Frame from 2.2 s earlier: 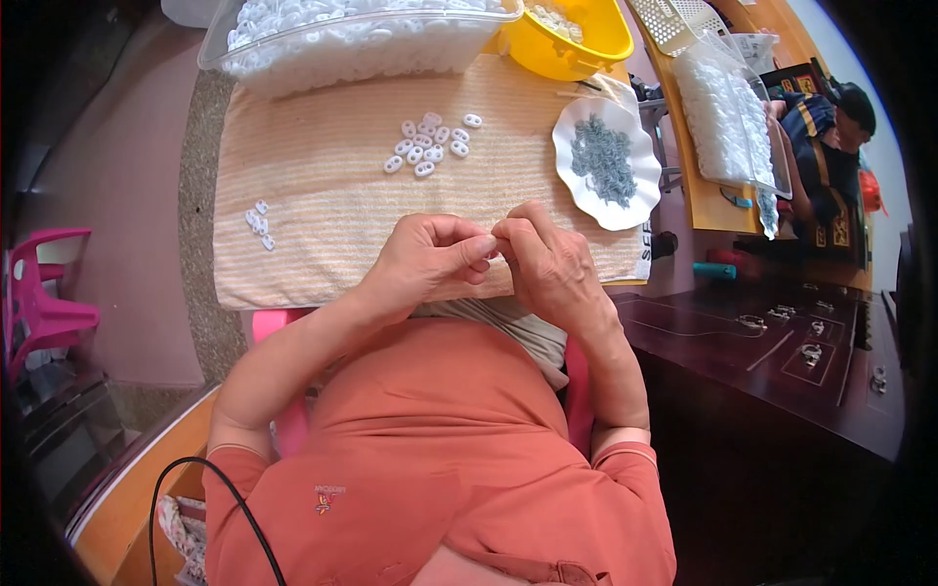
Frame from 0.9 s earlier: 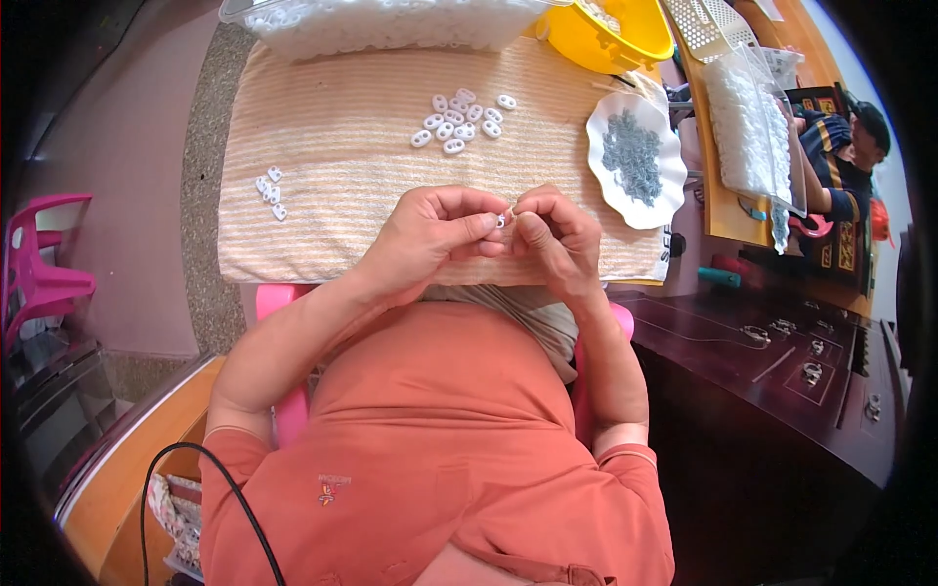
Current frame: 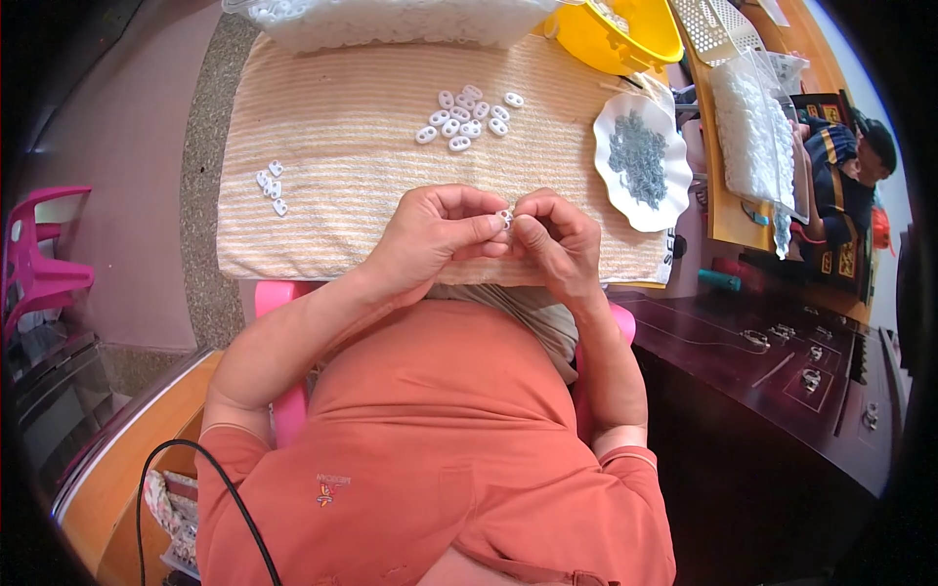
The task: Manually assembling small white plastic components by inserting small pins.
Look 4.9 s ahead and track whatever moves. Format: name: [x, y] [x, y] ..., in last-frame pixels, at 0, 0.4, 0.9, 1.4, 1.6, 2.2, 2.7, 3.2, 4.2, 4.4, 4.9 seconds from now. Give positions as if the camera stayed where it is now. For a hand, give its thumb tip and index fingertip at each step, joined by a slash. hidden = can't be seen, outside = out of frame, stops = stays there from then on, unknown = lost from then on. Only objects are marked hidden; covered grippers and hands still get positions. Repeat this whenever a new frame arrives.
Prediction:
white oval two-hole plastic shell: [500, 113] [500, 113] [500, 113] [500, 113] [500, 113] [500, 113] [500, 113] [499, 113] [516, 142] [518, 140] [523, 151]
right hand: [518, 221]/[517, 220] [515, 222]/[512, 222] [517, 217]/[515, 223] [516, 218]/[513, 225] [520, 217]/[514, 221] [524, 191]/[525, 195] [527, 100]/[525, 90] [513, 120]/[508, 107] [536, 157]/[523, 137] [542, 157]/[524, 136] [535, 164]/[527, 146]

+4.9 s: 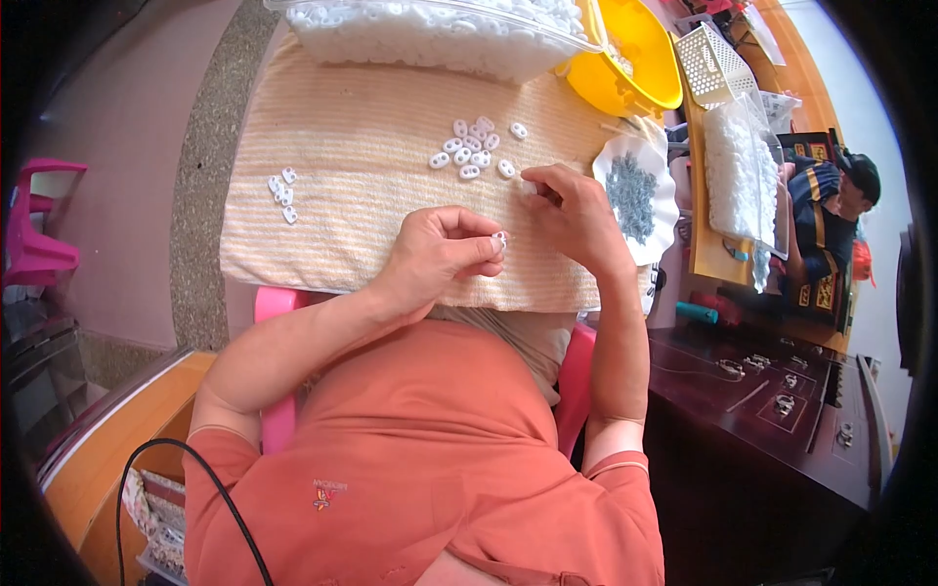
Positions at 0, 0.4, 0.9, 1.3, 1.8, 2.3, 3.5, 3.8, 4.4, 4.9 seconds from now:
small white plastic insert: [499, 238] [499, 236] [497, 237] hidden hidden hidden [500, 247] [501, 247] [508, 247] [510, 253]
white oval two-hole plastic shell: [528, 185] [521, 222] [519, 232] [517, 231] [519, 231] [515, 232] [510, 241] [511, 241] [518, 242] [519, 248]
right hand: [536, 197]/[530, 179] [521, 236]/[518, 209] [520, 247]/[516, 217] [518, 247]/[514, 218] [519, 247]/[515, 216] [517, 249]/[512, 217] [515, 256]/[504, 228] [514, 259]/[504, 233] [520, 258]/[509, 231] [515, 269]/[509, 242]

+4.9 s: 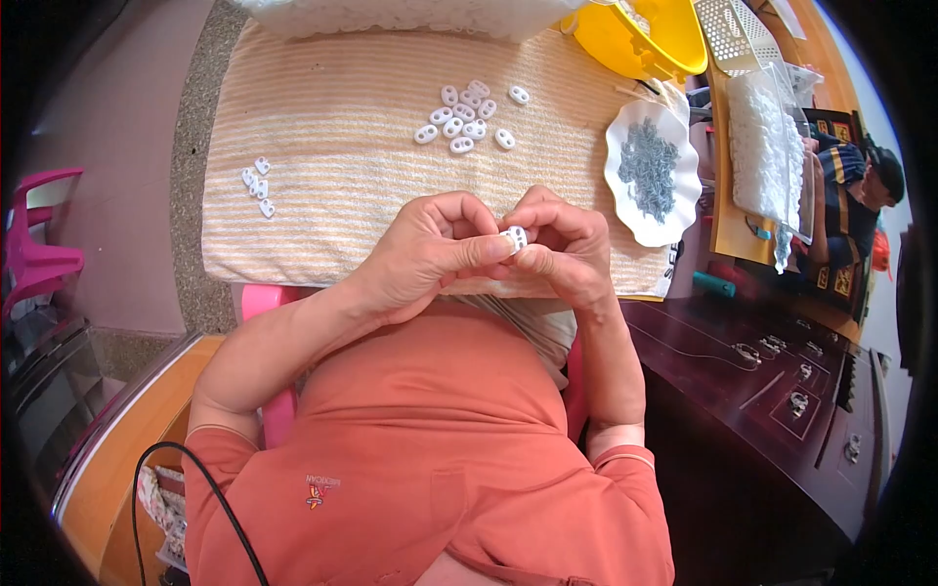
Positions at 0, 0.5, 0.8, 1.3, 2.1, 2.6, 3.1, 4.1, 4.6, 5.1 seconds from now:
white oval two-hole plastic shell: [516, 237] [514, 245] [511, 240] [611, 148] hidden hidden hidden hidden hidden hidden
bunch of small white plastic inserts: [258, 185] [258, 185] [258, 185] [258, 185] [258, 185] [258, 185] [265, 172] [315, 140] stops
left hand: [502, 240]/[496, 239] [506, 245]/[495, 240] [502, 241]/[495, 240] [500, 229]/[501, 229] [521, 255]/[517, 255] [526, 267]/[518, 264] [529, 262]/[523, 258] [524, 247]/[516, 249] [528, 259]/[518, 255] [531, 253]/[519, 250]
right hand: [515, 256]/[508, 225] [510, 264]/[505, 232] [510, 260]/[508, 233] [609, 158]/[616, 144] [632, 69]/[633, 56] [349, 169]/[331, 146] [298, 186]/[269, 184] [347, 125]/[330, 123] [346, 127]/[334, 112] [350, 141]/[351, 124]

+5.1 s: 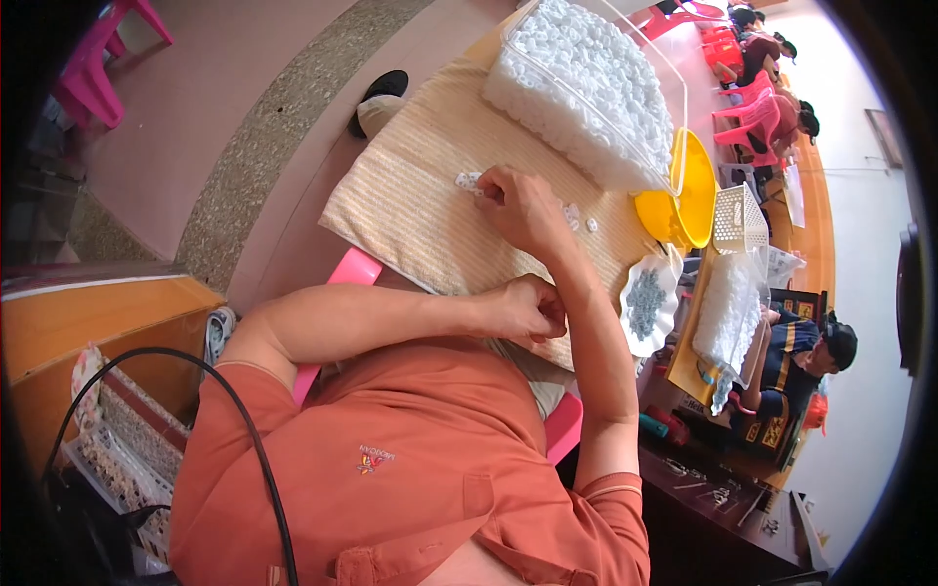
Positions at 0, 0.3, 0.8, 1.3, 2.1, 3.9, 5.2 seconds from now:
small white plastic insert: [479, 190] [494, 194] [564, 260] [565, 285] [559, 301] hidden [558, 307]
left hand: [562, 328]/[553, 324] [562, 328]/[553, 324] [556, 261]/[565, 268] [556, 278]/[563, 278] [559, 294]/[560, 292] unknown
right hand: [486, 197]/[488, 186] [504, 205]/[498, 192] [566, 273]/[575, 265] [553, 308]/[567, 292] [636, 313]/[639, 300] [638, 313]/[639, 309] [563, 314]/[562, 309]

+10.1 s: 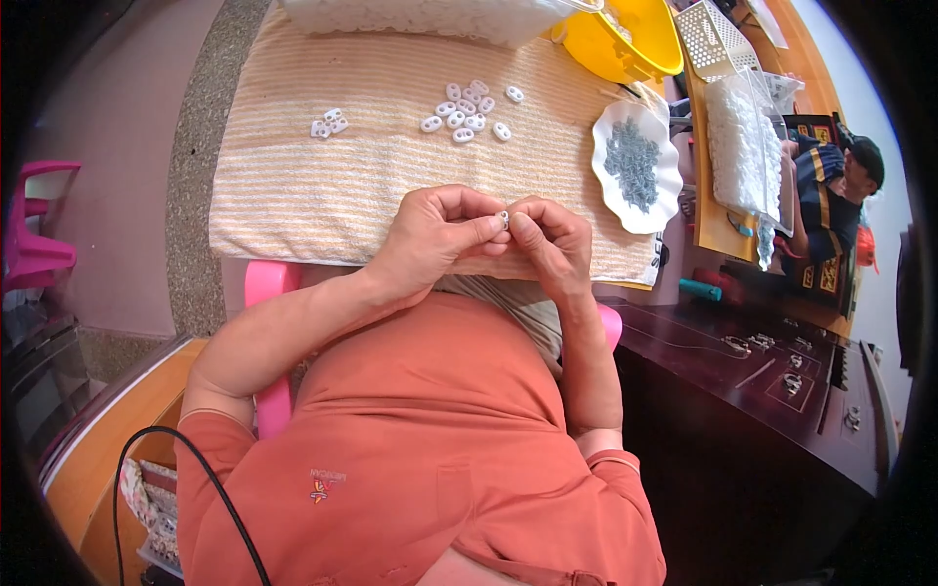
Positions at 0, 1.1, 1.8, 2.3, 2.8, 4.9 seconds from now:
small white plastic insert: [503, 220] [505, 217] [504, 219] [503, 216] [503, 215] [494, 197]
left hand: [497, 220]/[503, 211] [497, 214]/[502, 207] [496, 218]/[503, 209] [497, 215]/[501, 208] [495, 214]/[499, 207] [486, 197]/[488, 189]
right hand: [515, 218]/[508, 223] [523, 213]/[506, 212] [518, 213]/[505, 216] [523, 211]/[507, 206] [513, 221]/[506, 210] [521, 146]/[518, 137]

